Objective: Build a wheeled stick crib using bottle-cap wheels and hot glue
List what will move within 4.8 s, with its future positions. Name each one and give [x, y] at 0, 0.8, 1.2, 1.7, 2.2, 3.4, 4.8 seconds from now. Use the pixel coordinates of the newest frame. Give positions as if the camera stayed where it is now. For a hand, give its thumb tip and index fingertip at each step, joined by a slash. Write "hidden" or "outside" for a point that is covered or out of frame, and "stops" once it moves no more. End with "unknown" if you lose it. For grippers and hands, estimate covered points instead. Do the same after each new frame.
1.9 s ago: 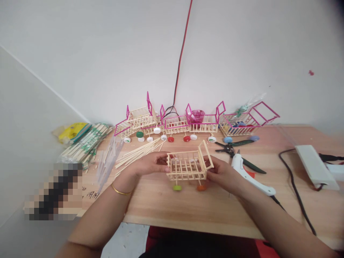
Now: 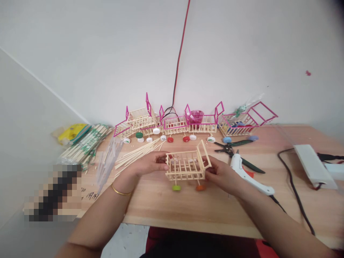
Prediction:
plain wooden stick crib with green and orange wheels: [186, 166] [186, 166] [186, 166] [185, 166] [186, 166] [186, 166] [186, 158]
left hand: [170, 169]/[175, 160] [169, 165]/[174, 157] [170, 166]/[173, 158] [170, 166]/[173, 159] [170, 166]/[173, 159] [170, 166]/[174, 159] [169, 163]/[175, 153]
right hand: [200, 173]/[197, 165] [202, 174]/[198, 164] [204, 178]/[196, 165] [202, 183]/[197, 170] [201, 190]/[200, 177] [201, 190]/[203, 179] [200, 181]/[197, 165]

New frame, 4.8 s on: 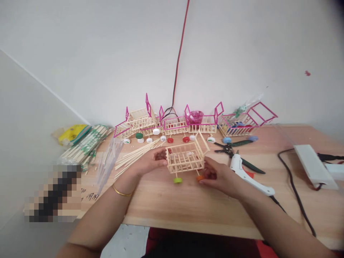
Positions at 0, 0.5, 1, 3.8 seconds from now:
left hand: [169, 164]/[175, 153] [169, 177]/[171, 143] [173, 177]/[176, 150] [169, 168]/[170, 157]
right hand: [200, 181]/[197, 166] [200, 181]/[197, 159] [199, 182]/[197, 167] [203, 167]/[204, 168]

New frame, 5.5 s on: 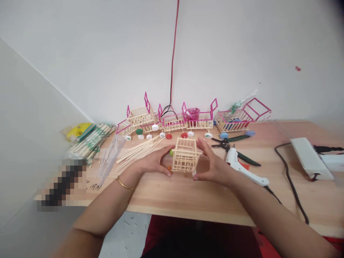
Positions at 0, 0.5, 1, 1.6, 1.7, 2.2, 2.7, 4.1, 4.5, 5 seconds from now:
plain wooden stick crib with green and orange wheels: [185, 157] [187, 157] [187, 158] [187, 158] [187, 158] [187, 158] [187, 159] [187, 158] [186, 153] [182, 149]
left hand: [170, 178]/[176, 145] [172, 179]/[178, 146] [171, 180]/[177, 144] [172, 179]/[178, 143] [173, 179]/[178, 143] [172, 180]/[177, 143] [172, 180]/[177, 142] [170, 181]/[175, 143] [170, 172]/[171, 140] [171, 165]/[171, 146]

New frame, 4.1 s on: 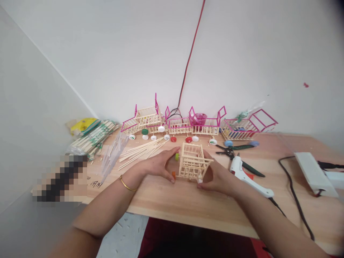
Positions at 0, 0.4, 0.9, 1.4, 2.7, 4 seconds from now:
plain wooden stick crib with green and orange wheels: [192, 163] [192, 157] [187, 153] [190, 154] stops
left hand: [174, 184]/[180, 146] [174, 175]/[177, 142] [175, 168]/[176, 149] [176, 170]/[176, 149] [178, 168]/[178, 139] [179, 171]/[178, 140]

